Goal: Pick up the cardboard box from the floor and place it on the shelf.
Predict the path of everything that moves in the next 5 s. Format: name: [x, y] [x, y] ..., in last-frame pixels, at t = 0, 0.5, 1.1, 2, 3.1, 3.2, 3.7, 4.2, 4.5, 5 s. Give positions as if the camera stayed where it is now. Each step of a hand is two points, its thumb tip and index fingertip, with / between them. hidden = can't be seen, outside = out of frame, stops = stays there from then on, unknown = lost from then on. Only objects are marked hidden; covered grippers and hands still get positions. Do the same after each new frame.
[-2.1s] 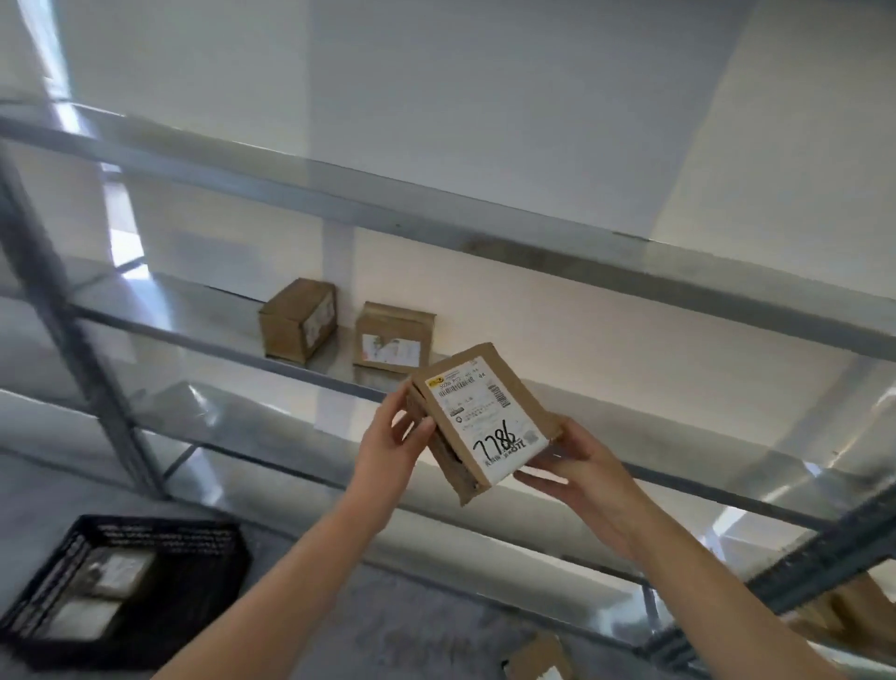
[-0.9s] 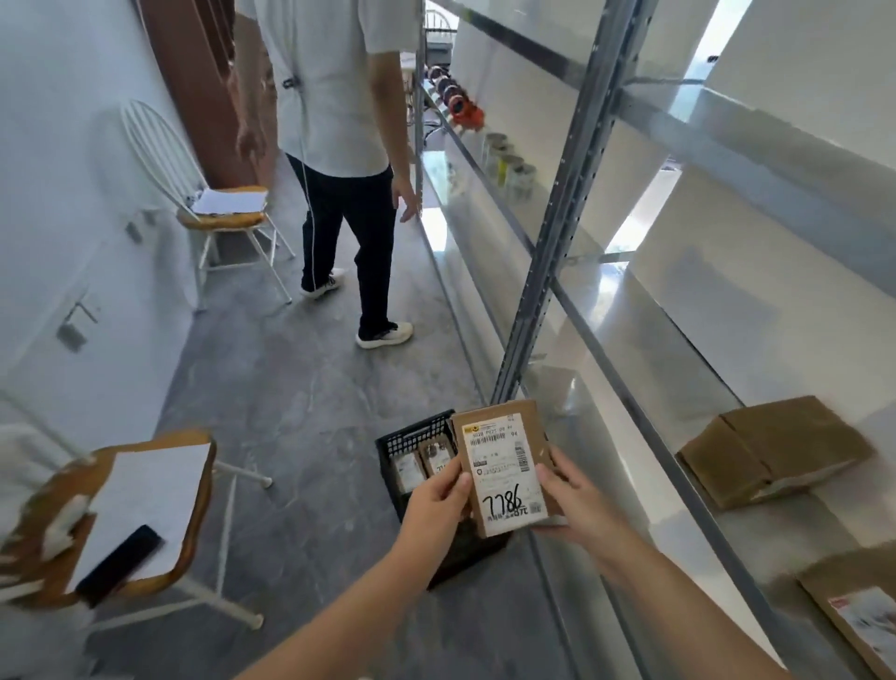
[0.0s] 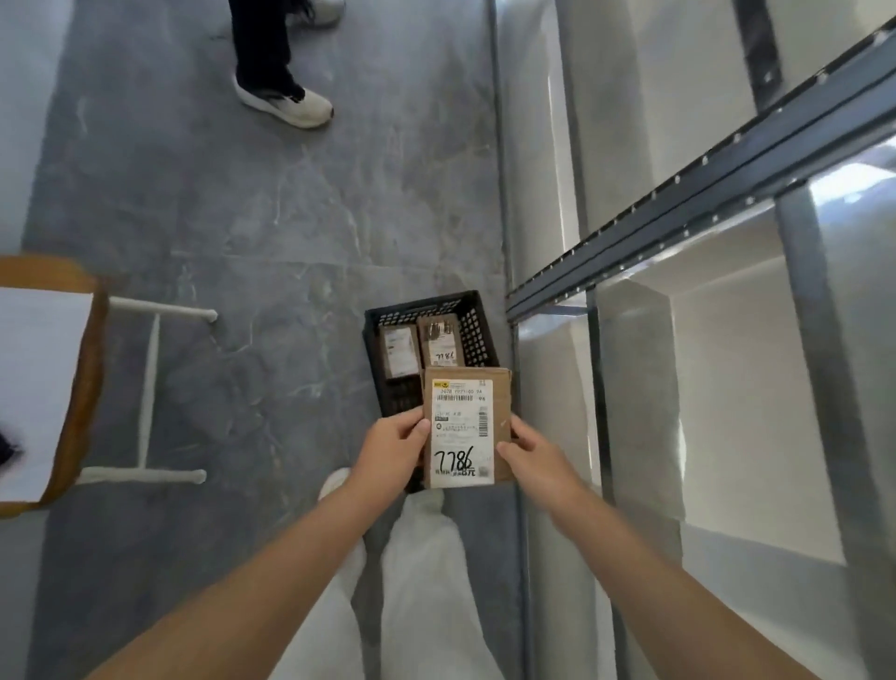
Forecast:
small cardboard box with yellow-cornered label marked 7786: [466, 426] [437, 409] [416, 396] [458, 357] hidden hidden hidden hidden hidden hidden
left hand: [426, 419]/[450, 406] [421, 421]/[424, 414] [415, 407]/[397, 393] [489, 262]/[481, 239] unknown
right hand: [501, 439]/[487, 402] [455, 418]/[445, 400] [425, 404]/[421, 394] [514, 274]/[541, 243] unknown

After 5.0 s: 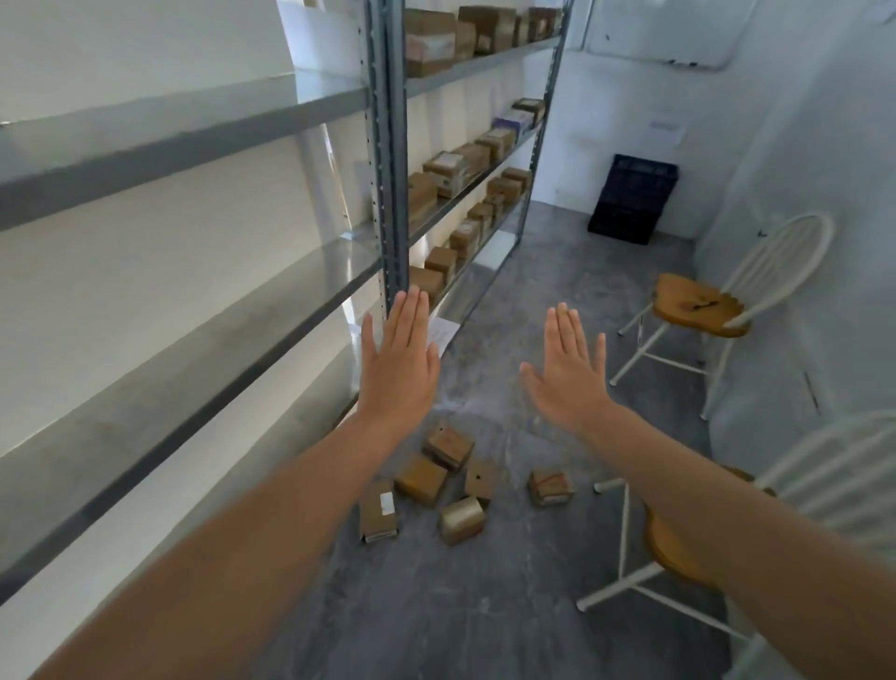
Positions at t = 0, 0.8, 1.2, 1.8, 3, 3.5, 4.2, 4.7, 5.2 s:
flat cardboard box with orange print and white label: [448, 446] [448, 446] [448, 446] [448, 446] [448, 446] [449, 444] [474, 341] [510, 178] [495, 131]
left hand: [429, 338]/[418, 292] [506, 286]/[497, 252] [507, 296]/[497, 267] [461, 280]/[452, 263] [431, 406]/[426, 401] [433, 426]/[435, 427] [446, 333]/[450, 335] [471, 171]/[473, 180] [450, 120]/[453, 137]
right hand: [527, 359]/[556, 308] [587, 308]/[609, 273] [567, 300]/[582, 269] [518, 304]/[531, 284] [468, 420]/[478, 415] [462, 448]/[475, 451] [500, 324]/[499, 336] [551, 173]/[544, 178] [535, 145]/[528, 130]

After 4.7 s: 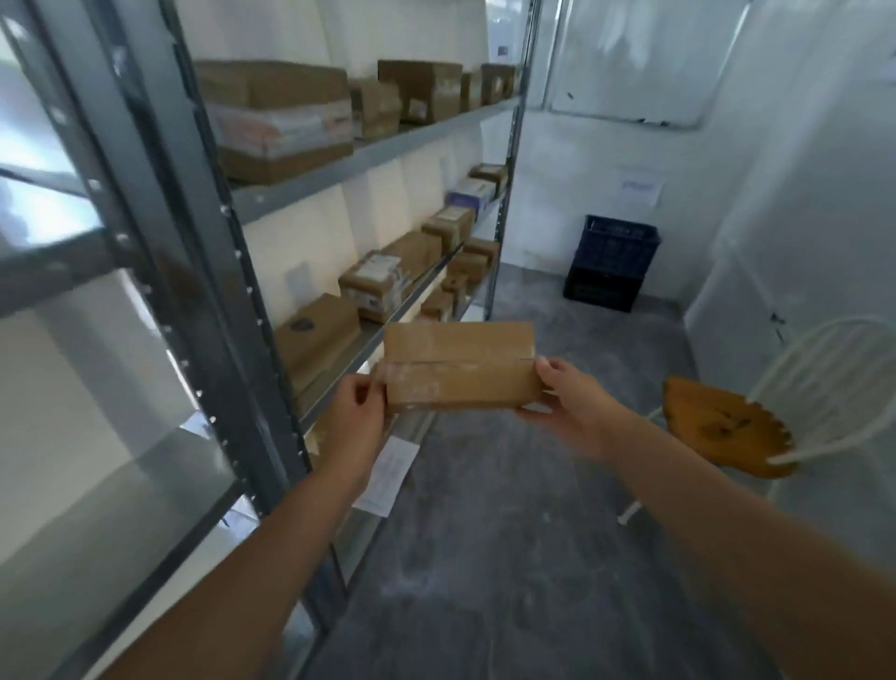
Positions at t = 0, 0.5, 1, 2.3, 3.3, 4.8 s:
flat cardboard box with orange print and white label: [461, 365] [413, 315] [230, 390] hidden hidden hidden
left hand: [380, 369]/[386, 380] [288, 325]/[312, 345] [147, 486]/[138, 458] unknown
right hand: [537, 362]/[524, 364] [503, 341]/[486, 308] [320, 419]/[307, 299] unknown

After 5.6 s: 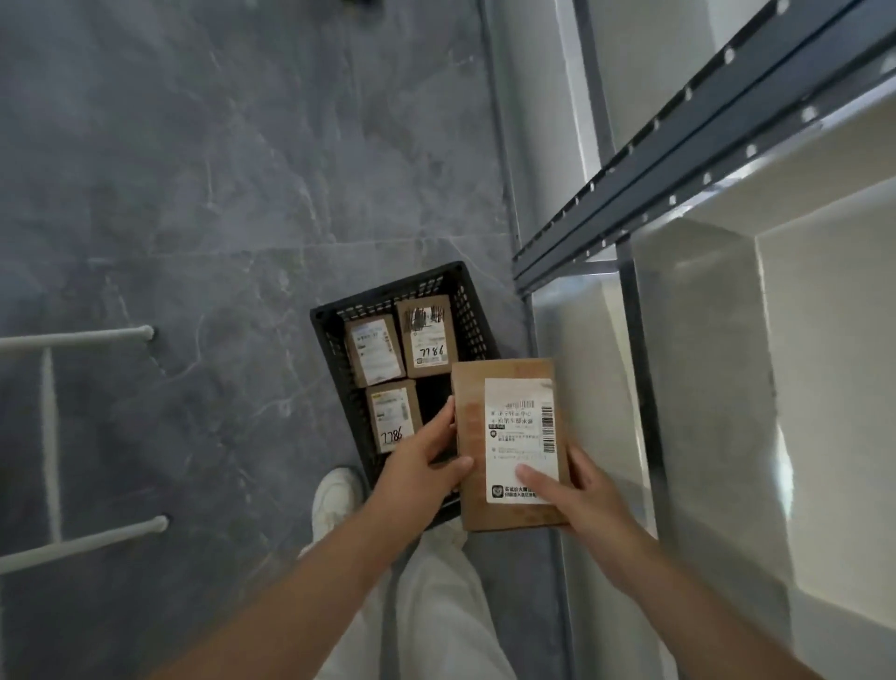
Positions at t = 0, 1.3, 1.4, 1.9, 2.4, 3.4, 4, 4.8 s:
flat cardboard box with orange print and white label: [511, 443] [456, 405] [457, 405] hidden hidden hidden hidden hidden
left hand: [464, 462]/[453, 392] [442, 417]/[446, 396] [442, 389]/[448, 370] unknown
right hand: [515, 477]/[537, 427] [453, 388]/[463, 354] [454, 373]/[465, 330] unknown

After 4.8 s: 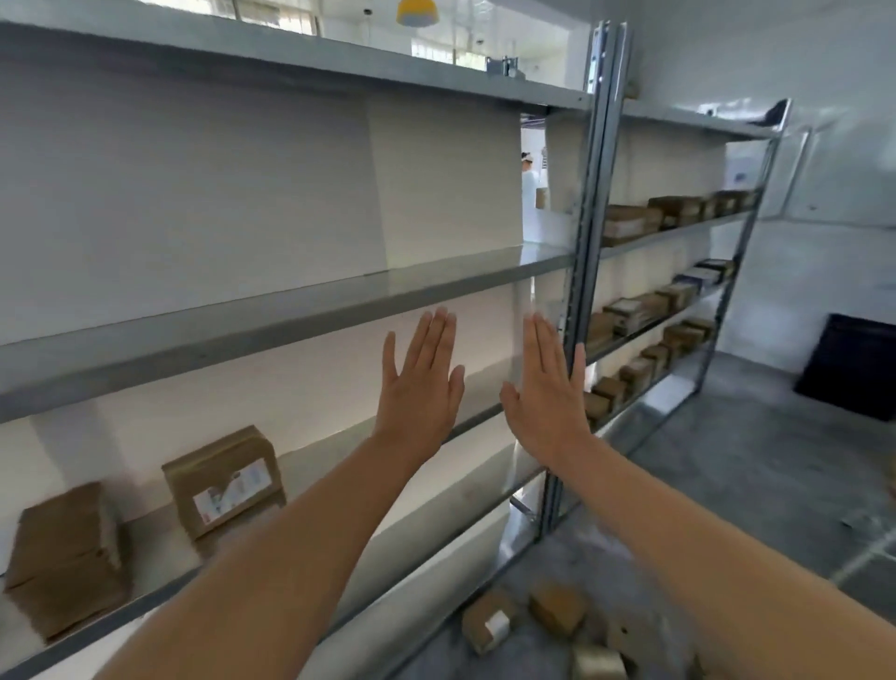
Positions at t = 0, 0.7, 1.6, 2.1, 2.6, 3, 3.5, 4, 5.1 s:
taped cardboard box with red stripe and blue-cornered label: [599, 665] [599, 665] [599, 665] [599, 665] [599, 665] [599, 665] [599, 665] [599, 665] [595, 464]
left hand: [459, 365]/[445, 317] [527, 369]/[526, 338] [702, 356]/[697, 322] [693, 376]/[690, 344] [629, 371]/[624, 351] [597, 437]/[589, 421] [592, 556]/[578, 543] [569, 637]/[558, 637] [567, 450]/[576, 460]
right hand: [509, 377]/[534, 314] [551, 369]/[575, 322] [731, 369]/[770, 327] [726, 389]/[758, 354] [669, 392]/[689, 363] [642, 443]/[656, 418] [647, 557]/[650, 532] [620, 646]/[628, 632] [626, 460]/[615, 473]

